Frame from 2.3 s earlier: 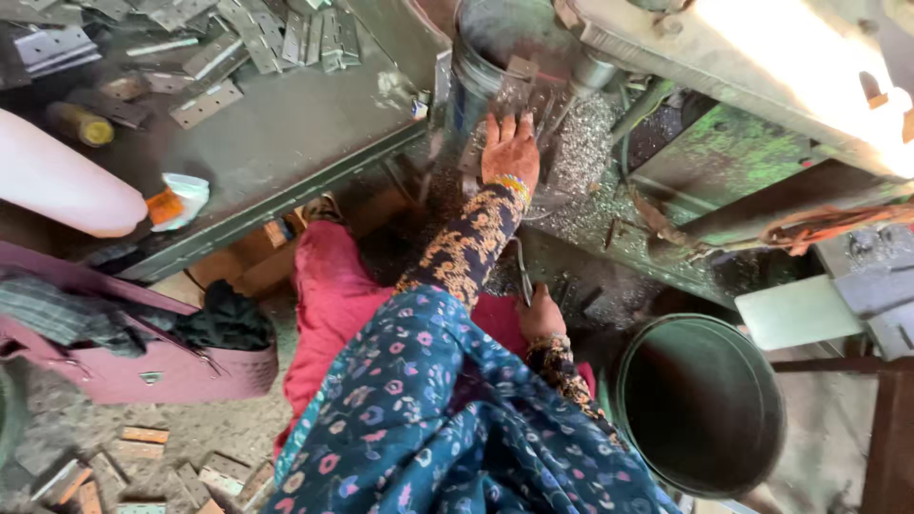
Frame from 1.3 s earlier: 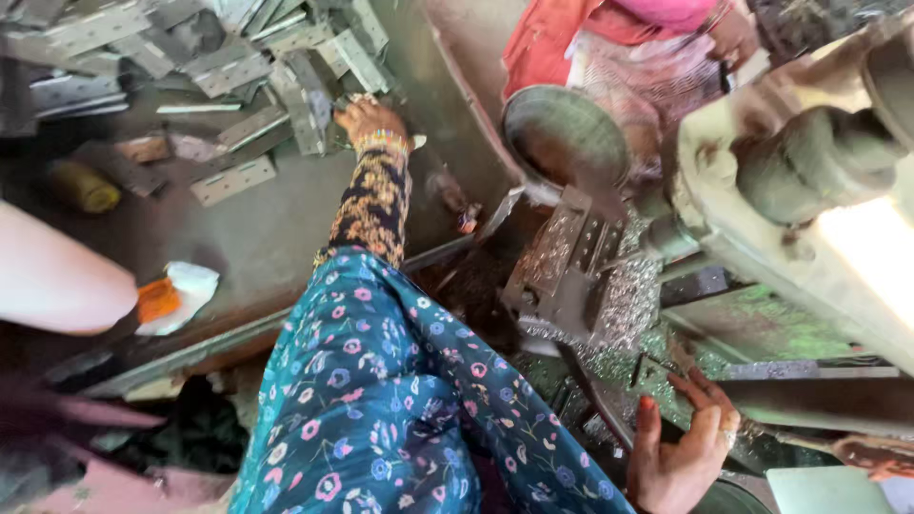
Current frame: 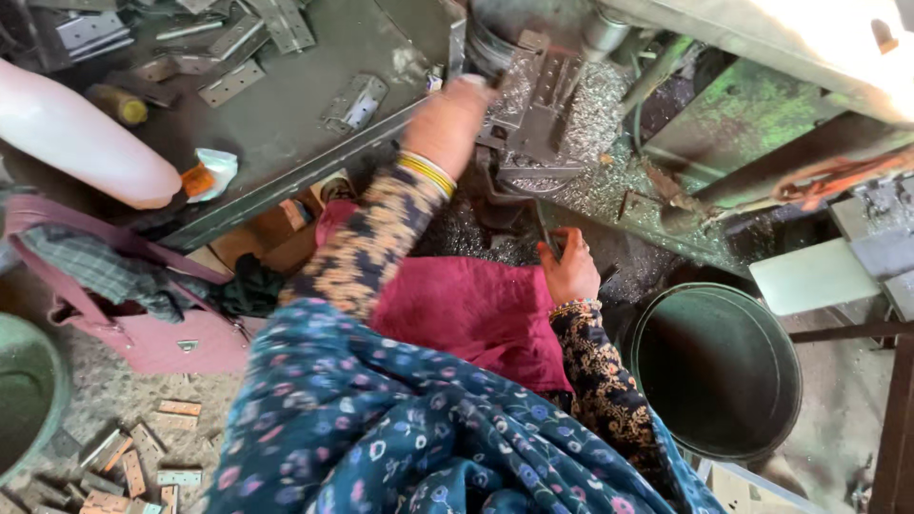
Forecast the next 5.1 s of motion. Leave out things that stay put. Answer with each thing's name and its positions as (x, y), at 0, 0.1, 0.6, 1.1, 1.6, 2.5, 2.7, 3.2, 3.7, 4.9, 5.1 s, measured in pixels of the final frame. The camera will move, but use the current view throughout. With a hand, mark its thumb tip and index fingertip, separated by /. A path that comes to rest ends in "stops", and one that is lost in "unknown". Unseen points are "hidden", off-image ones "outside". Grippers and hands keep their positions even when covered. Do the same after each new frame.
metal lever handle: (548, 237) (547, 235) (539, 257) (540, 262) (542, 253) (543, 217) (548, 221) (541, 219) (548, 229) (541, 237) (537, 251)
steel hinge: (478, 86) (522, 124) (534, 108) (549, 89) (539, 81) hidden hidden hidden hidden hidden hidden
left hand: (466, 114)/(472, 104) (528, 152)/(533, 136) (539, 143)/(533, 137) (544, 126)/(540, 119) (546, 120)/(539, 111) (527, 160)/(538, 146) (543, 132)/(540, 132) (543, 140)/(550, 123) (567, 127)/(567, 127) (532, 147)/(526, 136) (536, 143)/(527, 129)
right hand: (543, 245)/(563, 233) (540, 248)/(562, 235) (528, 268)/(551, 254) (535, 266)/(555, 258) (532, 271)/(554, 263) (551, 217)/(570, 205) (551, 226)/(570, 215) (541, 228)/(561, 218) (541, 234)/(557, 224) (531, 255)/(553, 258) (528, 261)/(548, 264)

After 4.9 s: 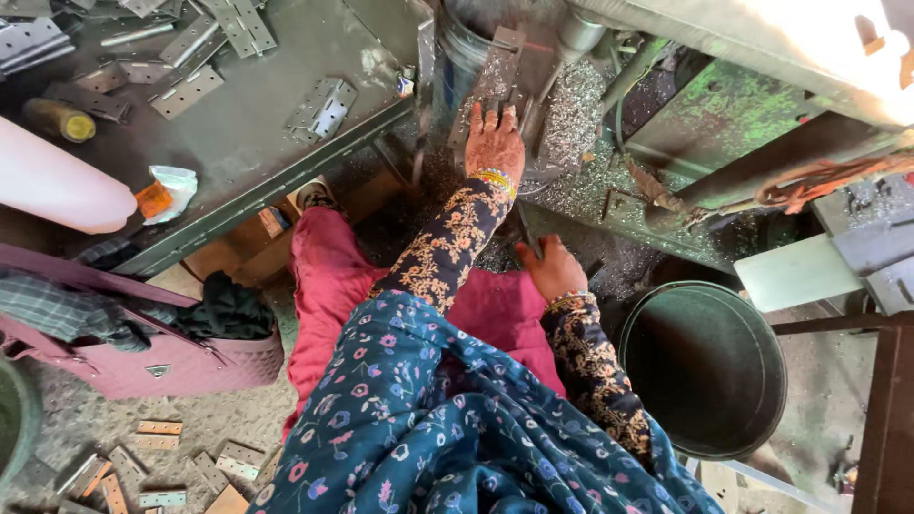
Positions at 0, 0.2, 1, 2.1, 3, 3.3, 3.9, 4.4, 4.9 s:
metal lever handle: (526, 234) (522, 248) (521, 261) (529, 232) (528, 227) (526, 225) (523, 243) (530, 238) (527, 255)
steel hinge: (333, 110) (333, 110) (333, 110) (333, 110) (430, 81) (511, 116) (515, 88) (528, 76) (535, 68)
left hand: (512, 144)/(506, 132) (516, 139)/(506, 125) (524, 120)/(517, 112) (456, 109)/(456, 97) (431, 113)/(435, 97) (514, 159)/(520, 141) (515, 137)/(511, 128) (526, 113)/(518, 98) (527, 111)/(526, 97)
right hand: (516, 253)/(538, 254) (513, 259)/(534, 260) (517, 261)/(535, 265) (537, 252)/(558, 241) (539, 224)/(550, 224) (524, 237)/(541, 234) (522, 260)/(537, 261) (519, 260)/(539, 267) (521, 268)/(540, 265)

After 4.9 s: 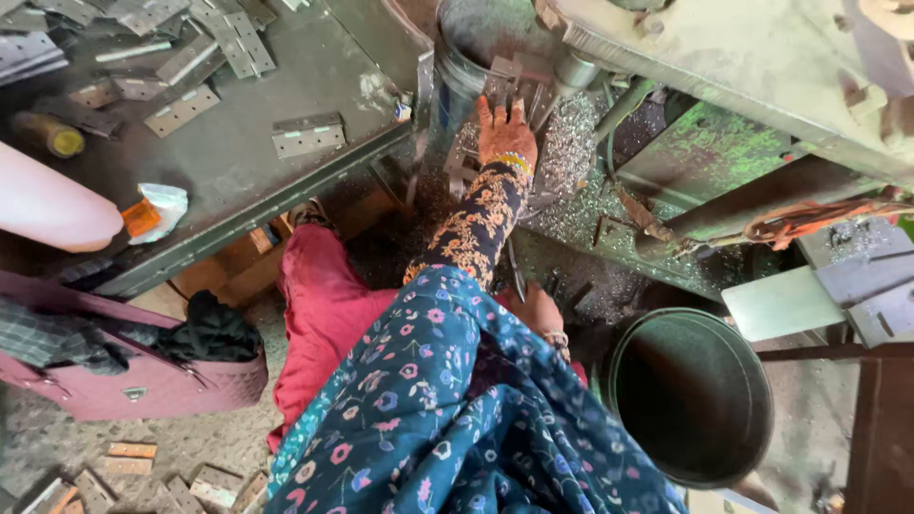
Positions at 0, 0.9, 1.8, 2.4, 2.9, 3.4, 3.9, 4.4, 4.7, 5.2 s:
metal lever handle: (517, 277) (551, 229) (524, 247) (516, 256) (511, 258) (512, 277) (510, 276) (514, 282) (528, 259) (528, 259)
left hand: (520, 137)/(519, 123) (475, 199)/(479, 171) (511, 168)/(501, 150) (503, 168)/(501, 156) (503, 155)/(503, 148) (512, 149)/(508, 147) (515, 134)/(509, 114) (526, 128)/(518, 113) (347, 126)/(345, 127) (340, 99)/(322, 75)
right hand: (511, 290)/(530, 287) (519, 239)/(540, 231) (527, 247)/(540, 245) (507, 275)/(529, 282) (507, 276)/(526, 285) (504, 276)/(523, 277) (501, 287)/(514, 286) (504, 294)/(522, 297) (548, 253)/(568, 244) (566, 239)/(582, 232)

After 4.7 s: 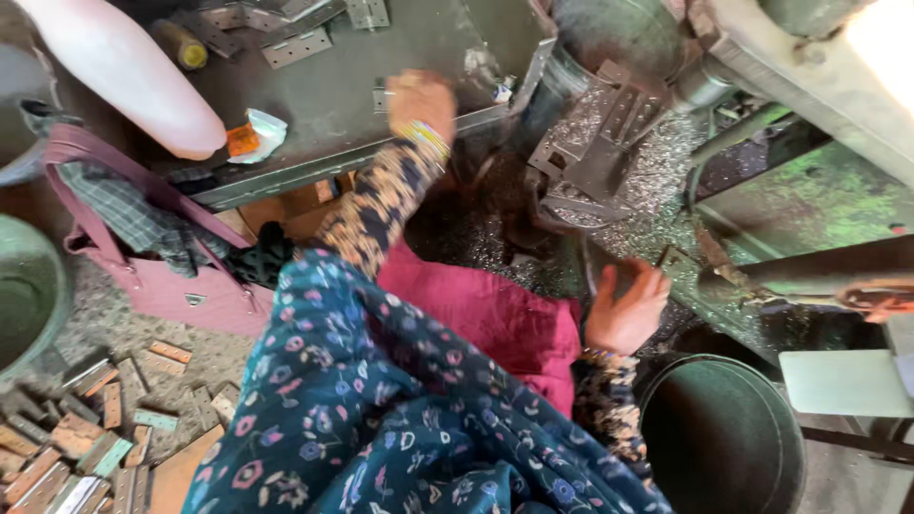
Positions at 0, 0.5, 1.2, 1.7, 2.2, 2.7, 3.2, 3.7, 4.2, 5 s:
metal lever handle: (588, 268) (588, 268) (582, 257) (579, 257) (572, 269) (567, 275) (560, 288) (556, 288) (595, 259) (564, 282)
steel hinge: (394, 96) (419, 94) (499, 95) (599, 139) (609, 131) (620, 116) (619, 123) (629, 107) hidden hidden
left hand: (439, 100)/(436, 101) (438, 72)/(427, 45) (490, 123)/(496, 107) (588, 173)/(582, 158) (592, 162)/(587, 153) (606, 149)/(604, 129) (598, 151)/(598, 136) (607, 127)/(613, 101) (561, 196)/(578, 181) (597, 168)/(592, 156)
right hand: (608, 268)/(631, 264) (633, 258)/(652, 255) (594, 258)/(608, 258) (564, 267)/(592, 263) (561, 287)/(581, 287) (560, 285)/(572, 298) (555, 289)/(570, 288) (543, 305)/(560, 309) (615, 230)/(644, 221) (553, 294)/(578, 289)

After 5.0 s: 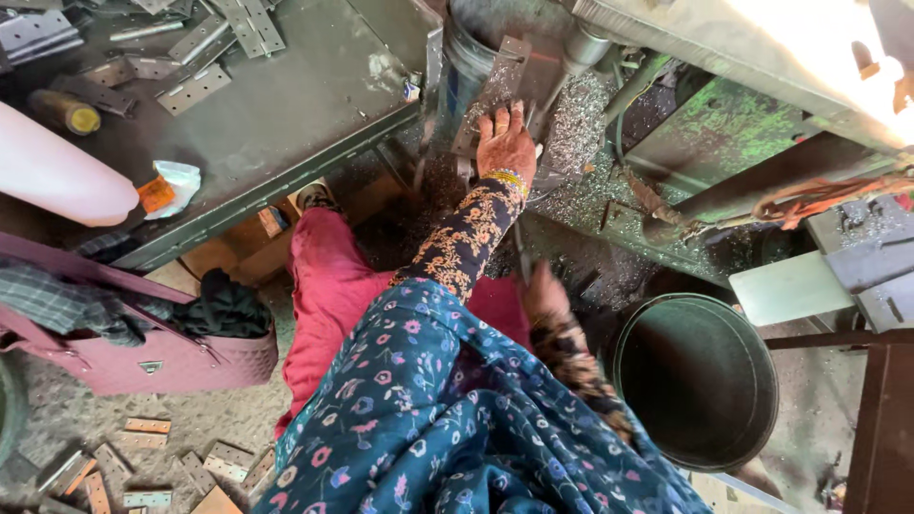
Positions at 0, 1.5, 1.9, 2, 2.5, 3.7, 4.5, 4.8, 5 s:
metal lever handle: (523, 260) (519, 265) (538, 240) (538, 240) (538, 240) (518, 265) (519, 265) (522, 248) (517, 265)
steel hinge: (193, 89) (193, 89) (193, 89) (193, 89) (231, 129) (246, 150) stops
left hand: (527, 143)/(520, 133) (533, 109)/(526, 90) (426, 125)/(427, 107) (335, 95)/(331, 89) (269, 89)/(260, 81) (516, 149)/(511, 138) (525, 120)/(522, 106) (527, 119)/(523, 106) (531, 108)/(525, 102)
right hand: (517, 274)/(539, 263) (510, 285)/(533, 273) (574, 243)/(595, 229) (599, 213)/(615, 207) (601, 205)/(617, 201) (509, 276)/(529, 268) (514, 278)/(535, 260) (522, 270)/(548, 259) (509, 282)/(532, 273)

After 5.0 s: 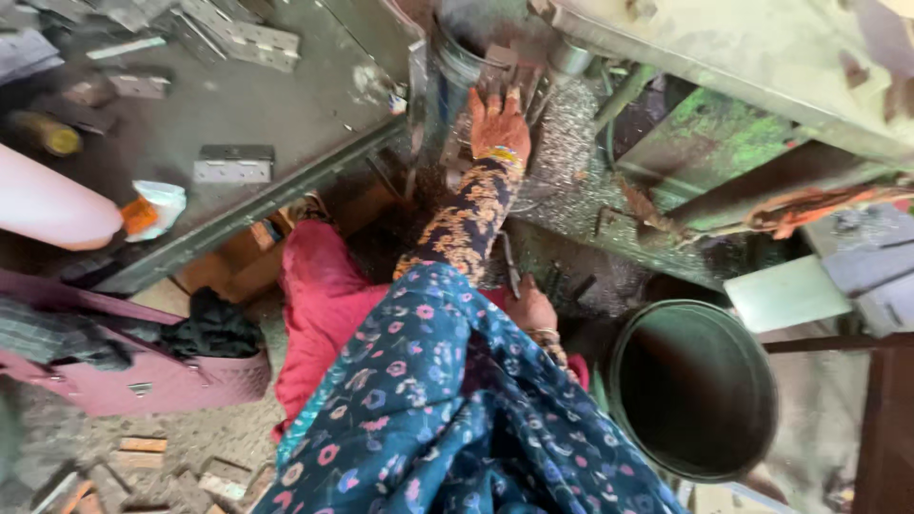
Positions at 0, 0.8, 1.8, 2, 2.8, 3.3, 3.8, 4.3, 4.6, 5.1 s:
metal lever handle: (511, 271) (530, 244) (514, 271) (512, 267) (517, 275) (539, 245) (539, 245) (520, 245) (514, 242) (519, 257)
steel hinge: (266, 47) (266, 47) (266, 47) (266, 47) (266, 47) (267, 49) (340, 110) (503, 125) (501, 139) (507, 119)
left hand: (521, 114)/(516, 108) (527, 144)/(521, 136) (514, 142)/(506, 126) (512, 134)/(505, 117) (523, 115)/(517, 101) (292, 52)/(281, 29) (323, 114)/(325, 108) (491, 137)/(497, 121) (508, 173)/(501, 171) (505, 147)/(503, 129)
right hand: (505, 288)/(527, 278) (544, 213)/(569, 196) (508, 277)/(533, 263) (505, 282)/(531, 269) (504, 296)/(531, 281) (585, 226)/(627, 206) (577, 215)/(597, 204) (529, 251)/(545, 243) (511, 250)/(539, 235) (516, 273)/(539, 260)

